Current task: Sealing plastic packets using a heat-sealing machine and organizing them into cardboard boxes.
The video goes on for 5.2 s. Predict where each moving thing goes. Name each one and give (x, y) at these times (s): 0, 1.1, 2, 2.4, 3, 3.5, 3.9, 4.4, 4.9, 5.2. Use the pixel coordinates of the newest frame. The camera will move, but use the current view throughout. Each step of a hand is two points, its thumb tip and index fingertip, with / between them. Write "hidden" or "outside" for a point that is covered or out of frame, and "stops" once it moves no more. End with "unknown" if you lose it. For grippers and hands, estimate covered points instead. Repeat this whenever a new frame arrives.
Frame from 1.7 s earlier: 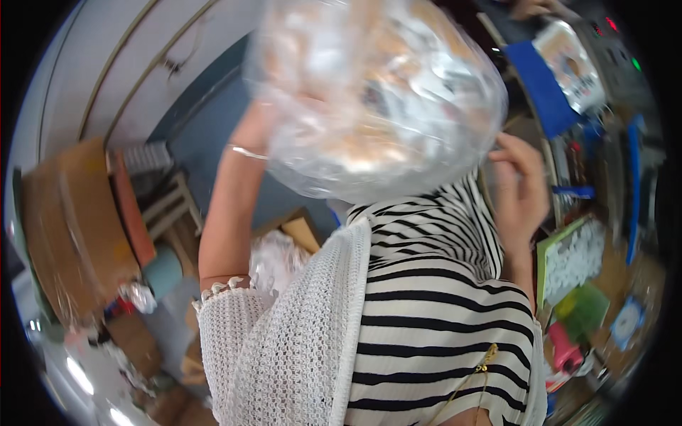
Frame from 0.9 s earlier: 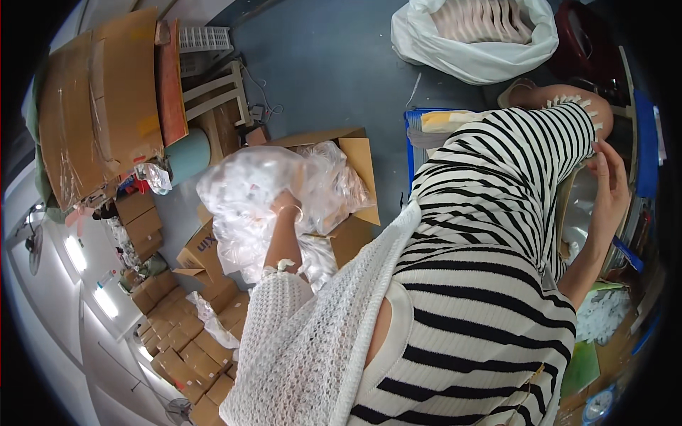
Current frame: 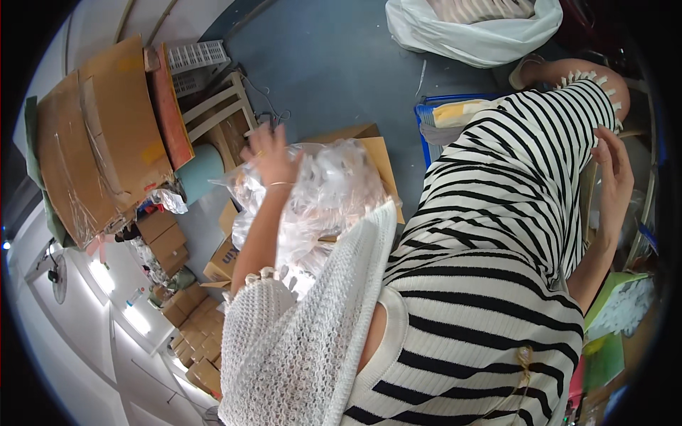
clear plastic liner bag: (604, 193) (604, 193) (604, 193) (599, 204) (606, 184) (587, 165) (579, 168) (574, 155) (584, 176) (576, 155)
small open cardboard box: hidden (603, 177) (627, 206) (653, 262) (653, 262) (653, 262) (628, 215) (605, 182) (611, 185) (611, 185)
left hand: (302, 161)/(284, 143) (326, 97)/(312, 96) (598, 290)/(594, 296) (615, 212)/(611, 208) (623, 133)/(627, 126) (584, 130)/(585, 108) (569, 116)/(566, 100) (612, 98)/(610, 88) (629, 162)/(637, 149) (575, 140)/(585, 137)
right hand: (603, 141)/(600, 126) (600, 237)/(605, 249) (593, 252)/(602, 258) (598, 230)/(598, 228) (609, 269)/(610, 272) (576, 240)/(583, 240) (564, 224)/(567, 221) (571, 239)/(574, 236) (581, 232)/(585, 231) (596, 178)/(610, 175)

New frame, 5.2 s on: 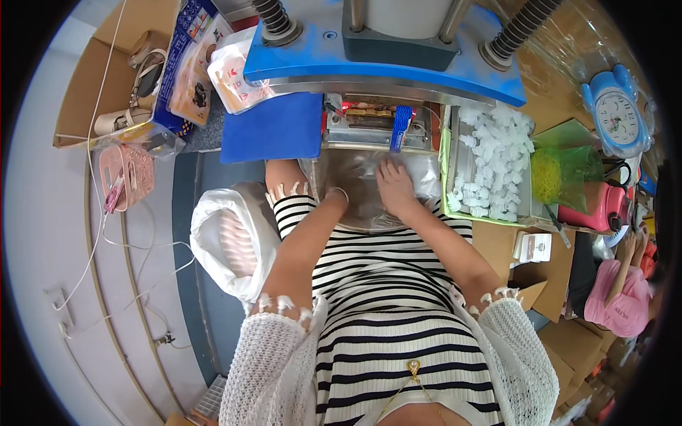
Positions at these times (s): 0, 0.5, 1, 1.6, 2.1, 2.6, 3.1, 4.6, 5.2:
clear plastic liner bag: (373, 186) (380, 182) (386, 174) stops
stack of printed pouches: hidden hidden hidden (257, 215) (236, 226) (277, 237) (354, 239) (348, 251) (353, 253)
left hand: (354, 193)/(355, 175) (366, 216)/(368, 197) (256, 266)/(250, 259) (253, 196)/(254, 196) (232, 233)/(244, 241) (259, 250)/(272, 234) (351, 243)/(372, 235) (333, 255)/(326, 237) (333, 252)/(338, 240)
right hand: (380, 186)/(377, 165) (398, 215)/(393, 205) (477, 134)/(473, 122) (490, 152)/(501, 141) (508, 161)/(513, 147) (311, 250)/(297, 230) (377, 271)/(382, 245) (358, 258)/(357, 248) (382, 232)/(375, 228)

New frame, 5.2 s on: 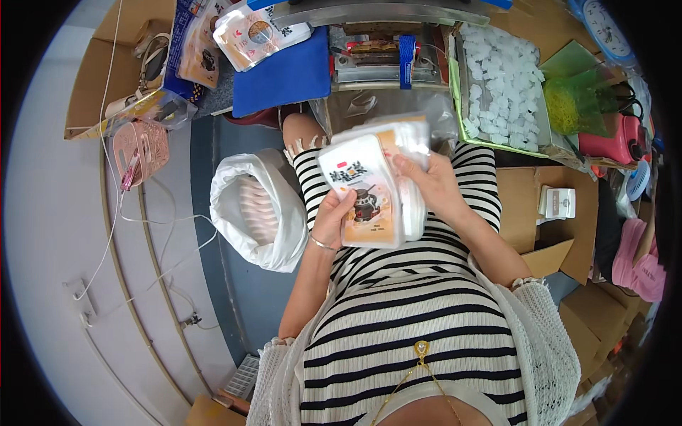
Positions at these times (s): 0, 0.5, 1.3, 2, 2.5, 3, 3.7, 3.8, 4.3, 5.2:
stack of printed pouches: (371, 190) (338, 207) (338, 231) (346, 233) (323, 228) (247, 124) (250, 53) (251, 53) (253, 54) (257, 37)
white plastic spout: hidden hidden hidden hidden hidden hidden (361, 202) (360, 202) (364, 178) (403, 75)
left hand: (351, 194)/(355, 182) (333, 200)/(341, 187) (346, 215)/(336, 202) (339, 211)/(328, 202) (312, 240)/(306, 222) (248, 139)/(221, 125) (296, 47)/(272, 19) (297, 49)/(274, 21) (293, 57)/(271, 29) (392, 109)/(394, 116)
right hand: (398, 159)/(392, 159) (427, 146)/(426, 129) (373, 216)/(363, 186) (364, 204)/(363, 184) (353, 212)/(354, 186) (299, 111)/(299, 94) (363, 191)/(357, 194) (363, 191)/(356, 193) (366, 173)/(359, 173) (402, 73)/(397, 65)

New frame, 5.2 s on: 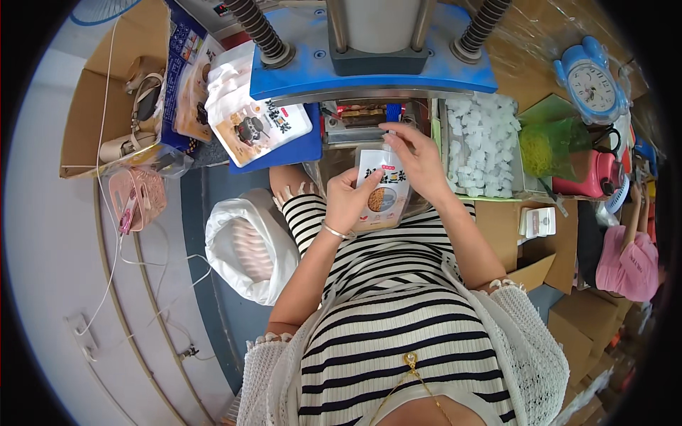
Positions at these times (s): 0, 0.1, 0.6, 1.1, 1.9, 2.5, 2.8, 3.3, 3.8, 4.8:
printed pouch: (382, 192) (381, 191) (372, 157) (372, 159) hidden hidden hidden hidden hidden hidden
printed pouch: hidden hidden hidden (286, 158) (385, 189) (370, 156) (370, 156) (370, 156) hidden hidden
printed pouch: hidden hidden hidden hidden (263, 132) (263, 132) (295, 151) (380, 180) (371, 156) (358, 164)
printed pouch: hidden hidden hidden hidden hidden hidden hidden hidden (260, 131) (396, 199)
white plastic spout: hidden hidden hidden (450, 130) (391, 145) (382, 142) (377, 140) (369, 137) hidden hidden
white plastic spout: hidden hidden hidden hidden hidden hidden (442, 121) (392, 133) hidden hidden
left hand: (378, 173)/(379, 177) (378, 173)/(380, 175) (362, 133)/(363, 138) (310, 170)/(297, 161) (383, 177)/(382, 177) (343, 142)/(327, 141) (315, 161)/(301, 150) (374, 177)/(369, 181) (361, 138)/(364, 145) (392, 183)/(392, 183)
right hand: (387, 140)/(382, 129) (391, 140)/(387, 130) (448, 135)/(450, 128) (450, 131)/(449, 126) (389, 141)/(388, 138) (451, 121)/(453, 113) (449, 122)/(453, 112) (401, 133)/(397, 116) (454, 119)/(453, 110) (400, 131)/(409, 116)

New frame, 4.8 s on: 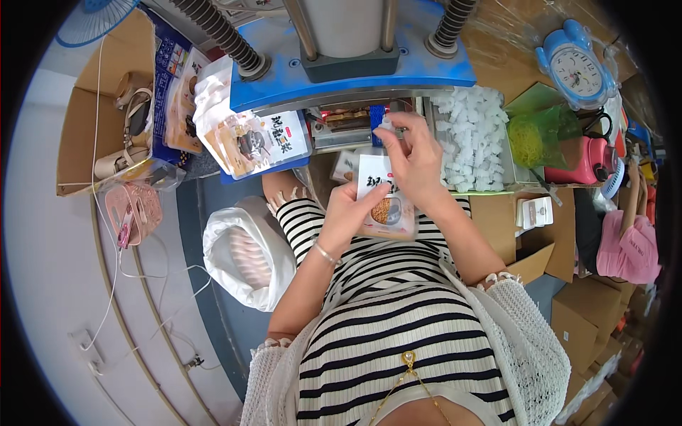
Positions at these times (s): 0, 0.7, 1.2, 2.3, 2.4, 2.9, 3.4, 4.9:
printed pouch: (386, 199) (374, 187) (360, 156) hidden hidden hidden hidden hidden
printed pouch: (266, 141) (266, 141) (266, 141) (372, 187) (361, 168) (357, 159) (357, 159) hidden
printed pouch: hidden hidden hidden (250, 137) (250, 137) (277, 149) (368, 180) (360, 165)
white plastic spout: (384, 128) (378, 142) hidden hidden hidden hidden hidden hidden
white plastic spout: hidden hidden hidden (378, 134) (357, 116) hidden hidden hidden
white plastic spout: hidden hidden hidden hidden hidden (438, 120) (370, 138) hidden
left hand: (380, 184)/(381, 183) (372, 179)/(370, 181) (348, 139)/(352, 146) (364, 169)/(365, 174) (354, 152)/(356, 158) (301, 159)/(283, 153) (362, 178)/(359, 184) (309, 176)/(302, 175)
right hand: (384, 132)/(392, 116) (378, 140)/(377, 133) (435, 126)/(433, 113) (383, 137)/(383, 129) (401, 128)/(402, 115) (437, 125)/(438, 114) (374, 137)/(368, 129) (408, 130)/(409, 121)

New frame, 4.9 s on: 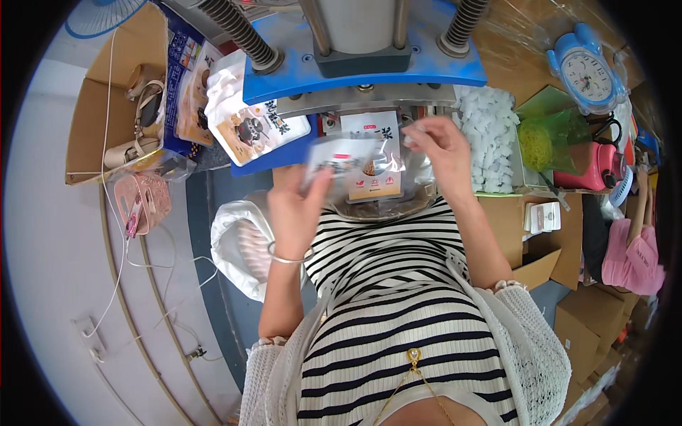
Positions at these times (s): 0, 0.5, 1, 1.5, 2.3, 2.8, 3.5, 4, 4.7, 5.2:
printed pouch: (339, 163) (399, 200) (387, 190) (377, 181) (370, 157) hidden hidden hidden hidden hidden
printed pouch: (261, 130) (261, 130) (261, 130) (261, 130) (288, 142) (384, 184) (370, 160) (370, 160) hidden hidden
printed pouch: hidden hidden hidden hidden hidden (288, 139) (293, 151) (375, 180) (374, 174) (369, 156)
white plastic spout: (409, 140) (386, 129) (390, 141) (376, 130) hidden hidden hidden hidden hidden hidden
white plastic spout: hidden hidden hidden hidden (443, 125) (387, 134) (372, 123) (360, 114) hidden hidden
white plastic spout: hidden hidden hidden hidden hidden hidden (443, 129) (415, 124) (372, 120) hidden
left hand: (318, 173)/(311, 171) (392, 191)/(391, 191) (380, 175)/(378, 183) (370, 166)/(372, 172) (312, 169)/(301, 165) (375, 174)/(371, 182) (309, 158)/(297, 153) (372, 182)/(366, 182) (371, 162)/(371, 165) (316, 144)/(294, 133)
right hand: (418, 129)/(419, 120) (386, 129)/(388, 122) (388, 134)/(392, 129) (396, 134)/(402, 126) (444, 120)/(443, 119) (390, 134)/(387, 121) (446, 131)/(448, 121) (391, 136)/(388, 129) (411, 127)/(411, 120) (447, 140)/(448, 131)

